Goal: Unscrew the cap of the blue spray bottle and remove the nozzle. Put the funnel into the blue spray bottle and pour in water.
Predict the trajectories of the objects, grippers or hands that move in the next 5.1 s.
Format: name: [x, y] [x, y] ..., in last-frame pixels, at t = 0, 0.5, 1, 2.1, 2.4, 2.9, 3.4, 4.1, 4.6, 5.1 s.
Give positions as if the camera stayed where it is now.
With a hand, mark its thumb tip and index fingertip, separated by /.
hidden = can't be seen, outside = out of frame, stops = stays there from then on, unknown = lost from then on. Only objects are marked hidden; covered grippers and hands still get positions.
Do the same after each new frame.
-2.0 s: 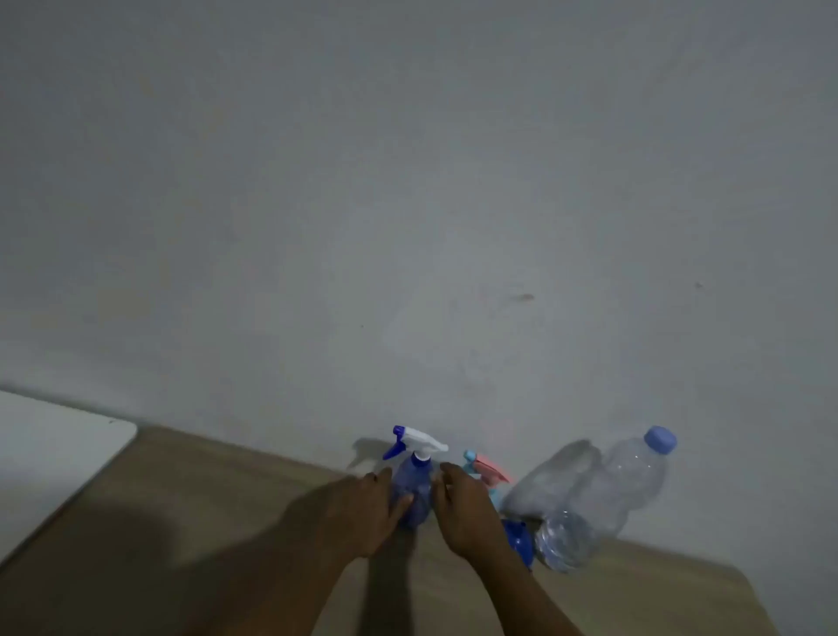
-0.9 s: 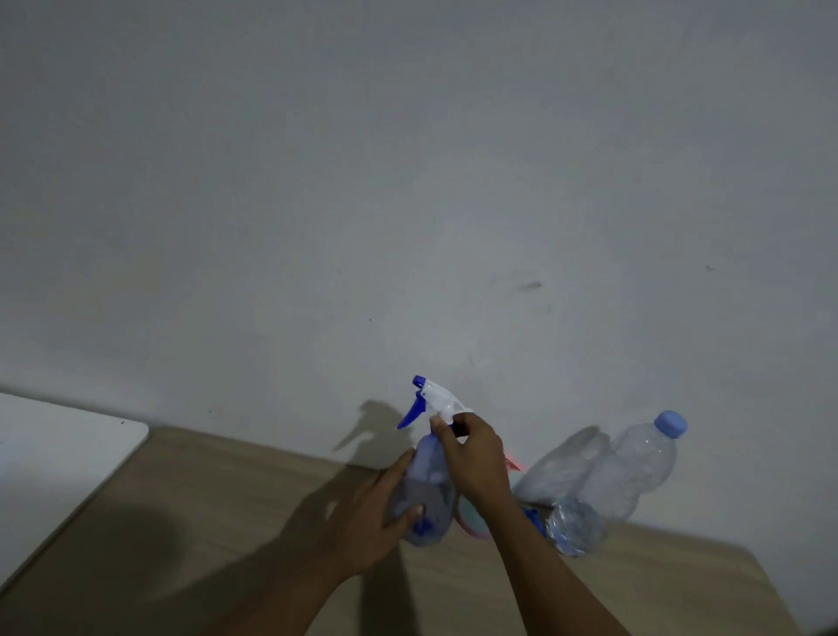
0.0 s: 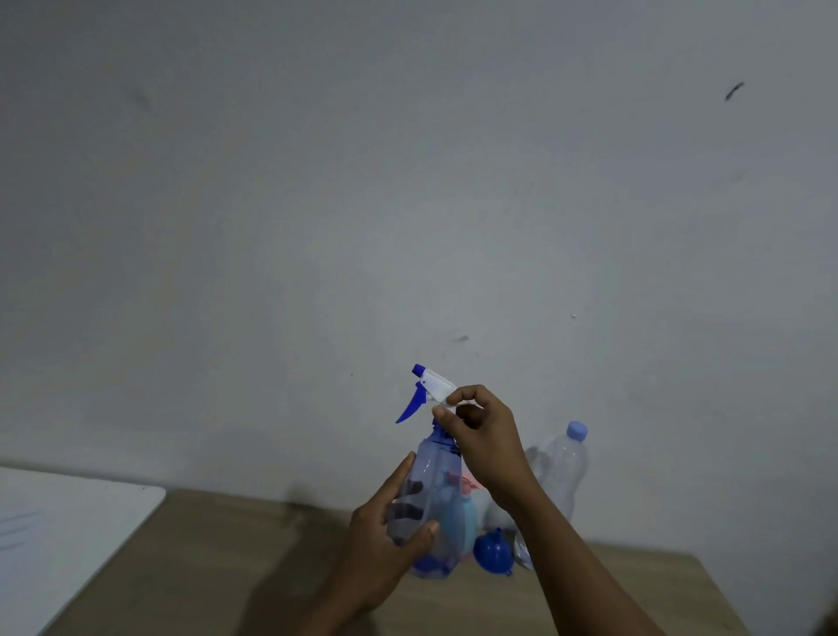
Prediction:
translucent blue spray bottle body: [431, 504] [439, 515] [437, 512] [426, 499] [426, 498] [425, 498] [409, 580] outside stops
white and blue spray nozzle: [433, 389] [445, 393] [440, 392] [430, 390] [429, 388] [428, 392] [505, 408] [450, 620] stops
left hand: [429, 521]/[416, 459] [444, 532]/[423, 466] [443, 535]/[417, 467] [442, 526]/[411, 460] [442, 525]/[413, 462] [444, 526]/[414, 466] [422, 625]/[402, 552] outside/[388, 628] outside/[386, 614] outside/[386, 625]
right hand: [436, 411]/[446, 406] [446, 420]/[456, 408] [453, 423]/[453, 406] [434, 421]/[442, 401] [436, 420]/[442, 401] [439, 422]/[442, 400] [515, 436]/[515, 420] outside/[463, 620] [502, 561]/[501, 553] [509, 575]/[504, 576]

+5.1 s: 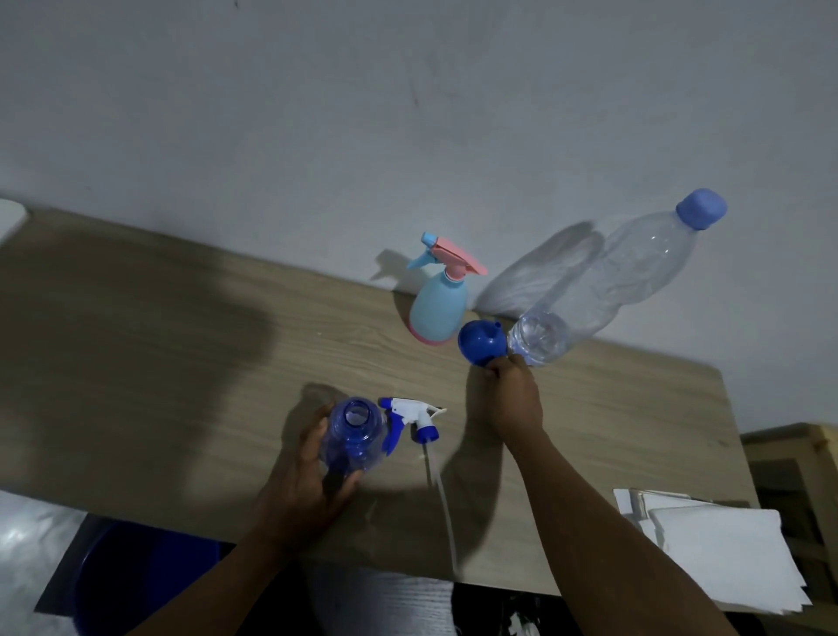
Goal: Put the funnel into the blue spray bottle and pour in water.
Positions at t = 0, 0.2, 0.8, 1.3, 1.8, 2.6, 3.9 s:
translucent blue spray bottle body: [354, 438] [354, 438] [346, 450] [339, 460] [344, 463] hidden [443, 585]
blue plastic funnel: [482, 341] [481, 341] [408, 391] [376, 392] [361, 401] stops
large clear plastic water bottle: [615, 279] [615, 279] [615, 279] [615, 279] [615, 279] [634, 298] [674, 550]
small blue bottle cap: [700, 208] [700, 208] [700, 208] [700, 208] [700, 208] [698, 206] [739, 456]
left hand: [362, 471]/[325, 416] [363, 472]/[329, 407] [358, 470]/[325, 410] [357, 474]/[325, 410] [357, 475]/[325, 410] [647, 280]/[617, 230] [708, 562]/[736, 496]
right hand: [492, 371]/[486, 370] [487, 376]/[482, 371] [445, 427]/[426, 407] [420, 418]/[400, 417] [418, 421]/[405, 425] [669, 289]/[689, 259] [653, 577]/[717, 473]

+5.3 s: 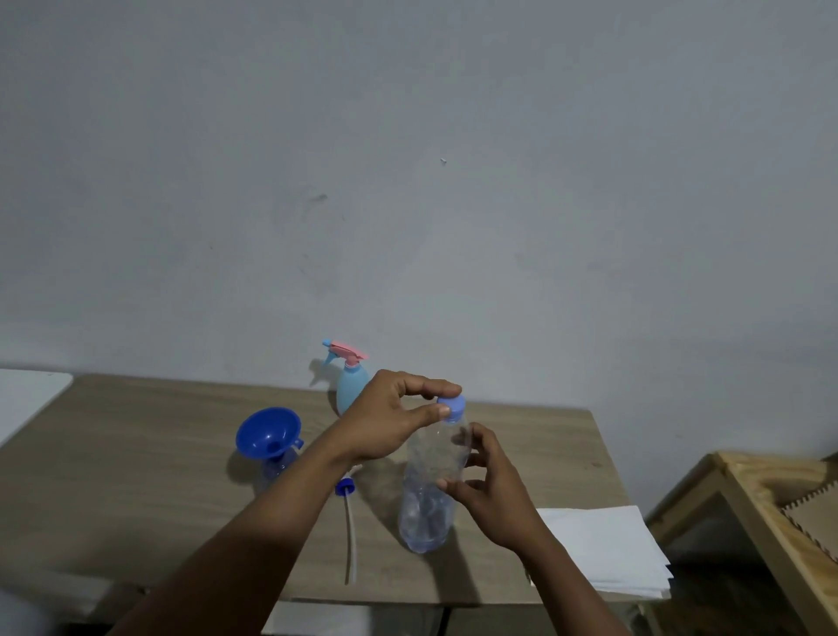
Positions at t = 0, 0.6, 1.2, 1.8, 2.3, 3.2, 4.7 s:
large clear plastic water bottle: [435, 475] [433, 474] [431, 471] [464, 458] [463, 454] [336, 469] [342, 503]
small blue bottle cap: [452, 405] [450, 402] [445, 395] [387, 506] [399, 534] stops
left hand: [449, 406]/[458, 388] [453, 407]/[459, 388] [463, 410]/[442, 392] [394, 510]/[391, 502] [409, 546]/[402, 520] [266, 463]/[238, 399] [263, 452]/[258, 409]
right hand: [438, 477]/[458, 428] [438, 474]/[457, 426] [435, 475]/[456, 426] [469, 474]/[492, 430] [462, 468]/[485, 428] [318, 438]/[337, 390] [301, 472]/[339, 424]

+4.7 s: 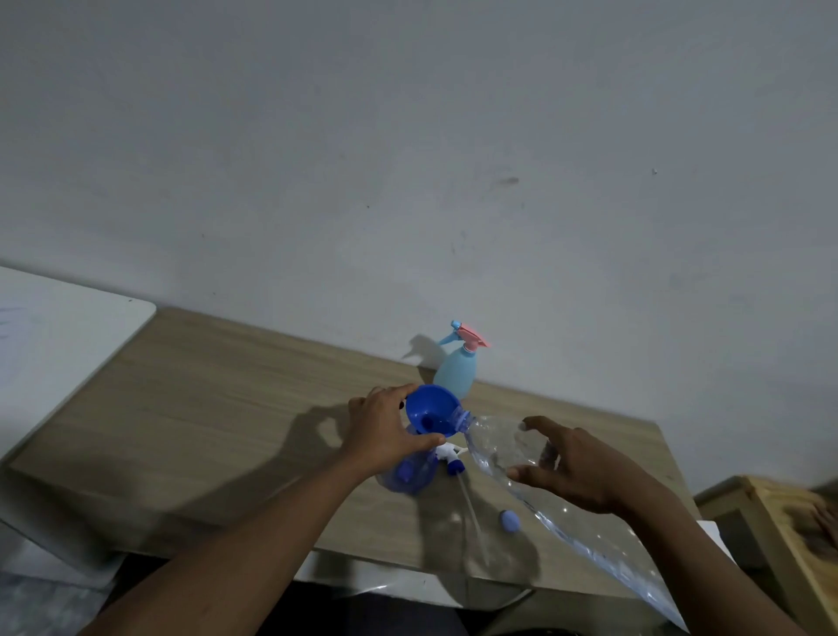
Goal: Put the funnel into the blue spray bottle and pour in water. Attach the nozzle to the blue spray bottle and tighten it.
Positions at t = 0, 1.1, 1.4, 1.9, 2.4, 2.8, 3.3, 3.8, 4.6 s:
translucent blue spray bottle body: [410, 469] [410, 469] [410, 469] [410, 469] [410, 469] [410, 469] [418, 461] [405, 451] [405, 451]
blue plastic funnel: [431, 410] [436, 409] [436, 409] [438, 408] [440, 407] [439, 407] [442, 408] [489, 453] hidden
large clear plastic water bottle: [563, 505] [601, 458] [593, 455] stops
left hand: [445, 436]/[424, 388] [446, 439]/[428, 393] [450, 439]/[428, 391] [449, 437]/[429, 390] [453, 437]/[434, 388] [451, 435]/[429, 384] [436, 446]/[426, 424] [418, 446]/[414, 416] [422, 447]/[416, 415]
right hand: [509, 467]/[518, 420] [587, 441]/[633, 413] [584, 447]/[634, 430] [586, 452]/[636, 434] [527, 455]/[532, 458] [470, 412]/[462, 425] [469, 421]/[460, 426] [516, 463]/[509, 471] [455, 456]/[456, 453]

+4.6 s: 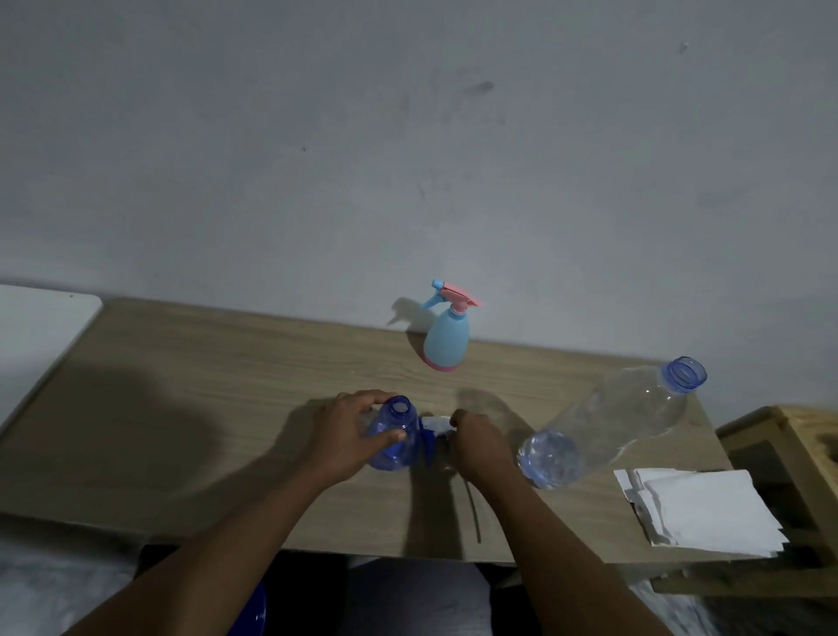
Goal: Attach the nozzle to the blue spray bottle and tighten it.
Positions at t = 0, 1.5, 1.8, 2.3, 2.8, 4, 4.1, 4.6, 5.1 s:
translucent blue spray bottle body: [393, 434] [429, 425] [458, 462] [473, 491] [482, 485] [500, 525] [503, 537] stops
white and blue spray nozzle: [436, 428] [663, 89] outside outside [532, 218] [566, 256] [570, 259] [608, 268] [605, 259]
left hand: [405, 437]/[397, 400] [436, 435]/[396, 339] [443, 452]/[429, 357] [457, 471]/[444, 376] [468, 459]/[452, 347] [491, 502]/[470, 381] [496, 509]/[477, 385] [502, 505]/[479, 375] [504, 508]/[479, 382]
right hand: [449, 435]/[451, 431] [633, 157]/[694, 144] [762, 8]/outside [774, 14]/outside [543, 281]/[525, 230] [545, 321]/[505, 296] [567, 319]/[520, 297] [567, 343]/[542, 317] [536, 353]/[528, 302]

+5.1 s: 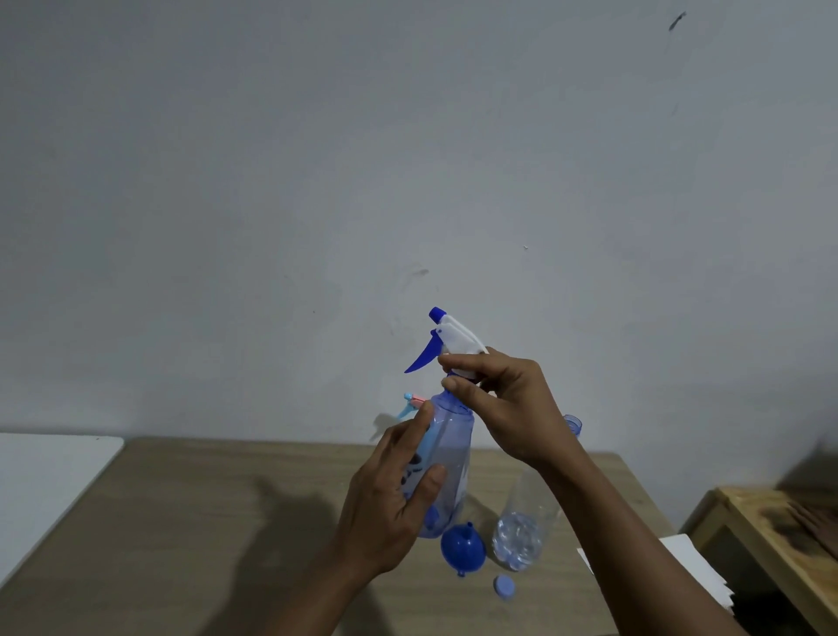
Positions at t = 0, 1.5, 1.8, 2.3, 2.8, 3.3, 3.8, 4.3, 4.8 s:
translucent blue spray bottle body: [443, 462] [437, 460] [434, 454] [436, 450] [428, 478] [456, 568] [467, 567] [396, 454] [365, 427]
white and blue spray nozzle: [454, 336] [440, 334] [433, 329] [431, 328] [423, 367] [399, 483] [414, 476] [397, 396] [363, 389]
left hand: [443, 462]/[424, 401] [433, 451]/[414, 396] [432, 446]/[412, 394] [414, 435]/[408, 387] [347, 484]/[331, 467] [324, 590]/[272, 553] [325, 589]/[271, 553] [333, 581]/[301, 548] [339, 586]/[304, 547]
right hand: [446, 382]/[438, 359] [436, 370]/[426, 351] [432, 371]/[421, 346] [419, 352]/[443, 309] [411, 377]/[404, 362] [392, 473]/[404, 515] [407, 469]/[417, 507] [398, 408]/[398, 403] [370, 397]/[369, 396]

